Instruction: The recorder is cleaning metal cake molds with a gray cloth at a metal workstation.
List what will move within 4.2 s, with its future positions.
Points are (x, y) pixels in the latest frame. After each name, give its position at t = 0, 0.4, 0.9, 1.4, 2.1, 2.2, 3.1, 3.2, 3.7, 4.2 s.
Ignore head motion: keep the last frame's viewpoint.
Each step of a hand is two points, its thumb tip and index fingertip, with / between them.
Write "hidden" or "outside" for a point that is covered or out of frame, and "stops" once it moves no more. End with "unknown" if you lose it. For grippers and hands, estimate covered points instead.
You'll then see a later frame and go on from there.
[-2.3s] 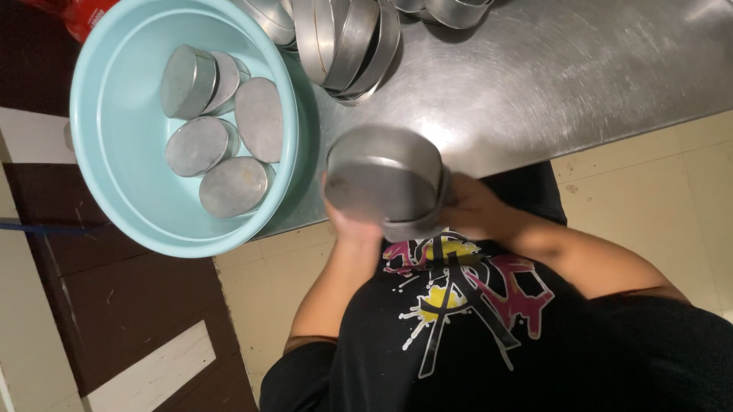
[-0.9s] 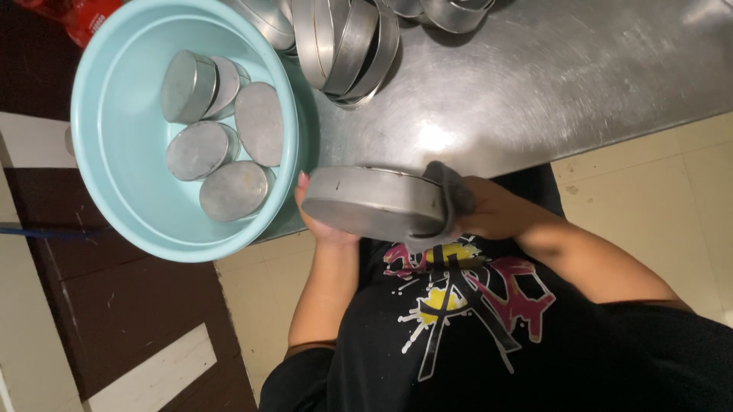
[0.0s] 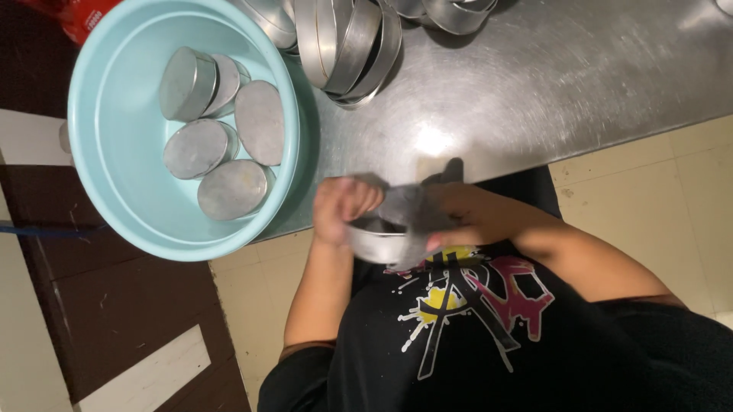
oval metal cake mold: (384, 235) (393, 233) (375, 213) (360, 195) (389, 221) (389, 217) (387, 226) (387, 232) (392, 228) hidden
gray cloth: (421, 215) (444, 204) (419, 204) (419, 207) (437, 208) (435, 203) (424, 224) (429, 224) (437, 222) (410, 208)
left hand: (349, 179)/(347, 214) (340, 192)/(349, 228) (397, 187)/(392, 202) (320, 182)/(324, 167) (339, 211)/(351, 222) (364, 207)/(355, 219) (358, 194)/(346, 222) (335, 191)/(334, 223) (343, 172)/(347, 207) (390, 190)/(389, 204)
right hand: (430, 246)/(423, 236) (456, 213)/(438, 198) (418, 211)/(429, 203) (422, 234)/(401, 217) (448, 232)/(431, 204) (442, 227)/(433, 200) (442, 253)/(437, 236) (454, 254)/(435, 237) (446, 249)/(424, 227) (416, 221)/(427, 214)

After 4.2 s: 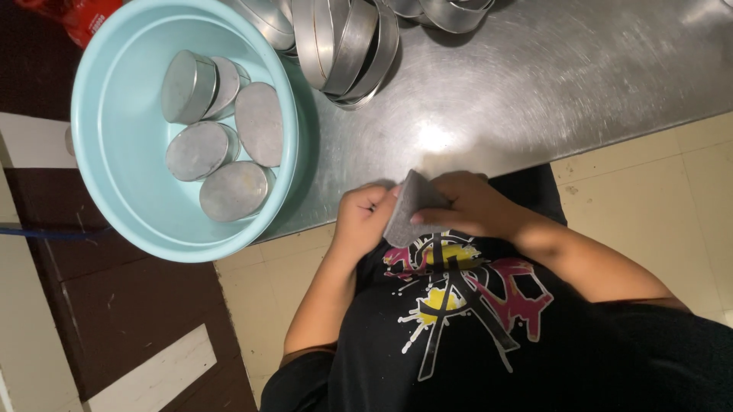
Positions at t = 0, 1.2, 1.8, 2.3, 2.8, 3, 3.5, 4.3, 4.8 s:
oval metal cake mold: hidden (383, 228) (394, 196) (386, 203) (377, 209) (372, 206) (402, 227) (397, 228) (393, 231)
gray cloth: (412, 208) (442, 212) (446, 206) (426, 211) (440, 201) (443, 197) (439, 207) (438, 207) (422, 216)
left hand: (392, 191)/(391, 205) (306, 180)/(324, 214) (343, 172)/(366, 170) (406, 195)/(410, 202) (337, 184)/(355, 195) (310, 183)/(333, 186) (378, 206)/(366, 223) (377, 205)/(361, 224) (413, 215)/(390, 228)
right hand: (418, 221)/(429, 215) (457, 241)/(437, 222) (450, 221)/(436, 210) (434, 226)/(433, 215) (445, 220)/(428, 203) (449, 215)/(432, 193) (450, 236)/(432, 217) (446, 237)/(427, 216) (427, 235)/(425, 222)

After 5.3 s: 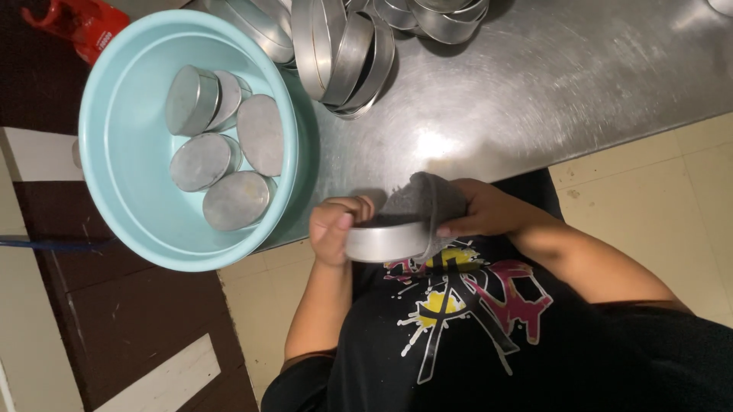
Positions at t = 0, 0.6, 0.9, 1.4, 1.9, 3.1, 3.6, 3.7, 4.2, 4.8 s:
oval metal cake mold: (388, 238) (375, 228) (364, 203) (411, 206) (404, 221) (339, 45) outside outside (273, 21) (273, 21)
gray cloth: (431, 208) (440, 208) (437, 203) (461, 163) (434, 198) (465, 130) (462, 131) (462, 129) (457, 131) (456, 136)
oval metal cake mold: (192, 101) (192, 101) (192, 101) (192, 101) (192, 101) (192, 101) (192, 101) (192, 101) (192, 101) (181, 85)
left hand: (343, 217)/(344, 234) (319, 203)/(338, 223) (306, 187)/(329, 172) (340, 214)/(363, 199) (409, 210)/(394, 214) (351, 136)/(356, 124) (274, 13)/outside (291, 23)/outside (201, 67)/(145, 20) (209, 106)/(175, 90)
right hand: (443, 235)/(425, 215) (446, 236)/(432, 221) (439, 234)/(419, 209) (470, 167)/(455, 168) (437, 205)/(429, 197) (488, 128)/(497, 132) (480, 131)/(492, 134) (481, 130)/(492, 133) (478, 131)/(495, 137) (478, 133)/(497, 142)

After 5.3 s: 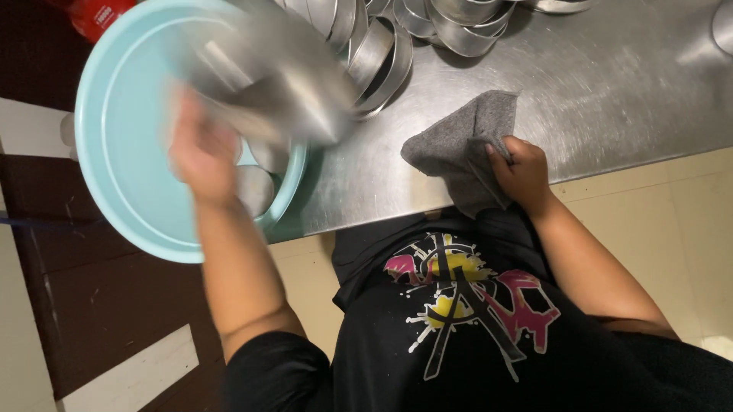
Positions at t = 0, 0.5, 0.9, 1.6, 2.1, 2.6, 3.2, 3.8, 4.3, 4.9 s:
gray cloth: (466, 149) (540, 126) (558, 126) (460, 156) (446, 161) (444, 160) (443, 175) (442, 176) (432, 169) (437, 160)
oval metal cake mold: (269, 80) (402, 180) (401, 169) (409, 164) (426, 164) (423, 164) (424, 166) (429, 167) (430, 166) (442, 156)
left hand: (234, 126)/(204, 94) (392, 157)/(378, 133) (384, 166)/(365, 138) (393, 181)/(393, 153) (397, 178)/(402, 152) (391, 168)/(393, 143) (388, 164)/(393, 144) (393, 166)/(399, 144) (392, 164)/(402, 146) (400, 171)/(405, 161)
right hand: (489, 148)/(505, 159) (614, 99)/(576, 81) (626, 115)/(591, 85) (454, 197)/(448, 171) (416, 214)/(409, 193) (407, 201)/(416, 171) (401, 203)/(406, 181) (421, 206)/(426, 187) (400, 210)/(415, 184) (412, 183)/(443, 159)

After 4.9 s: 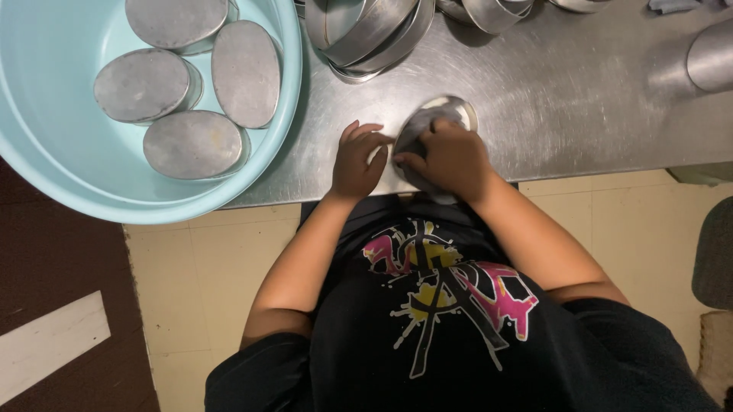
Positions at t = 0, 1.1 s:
gray cloth: (424, 143) (413, 154)
oval metal cake mold: (436, 140) (419, 150)
left hand: (384, 148)/(391, 139) (391, 143)/(381, 154)
right hand: (397, 163)/(429, 143) (398, 207)/(414, 171)

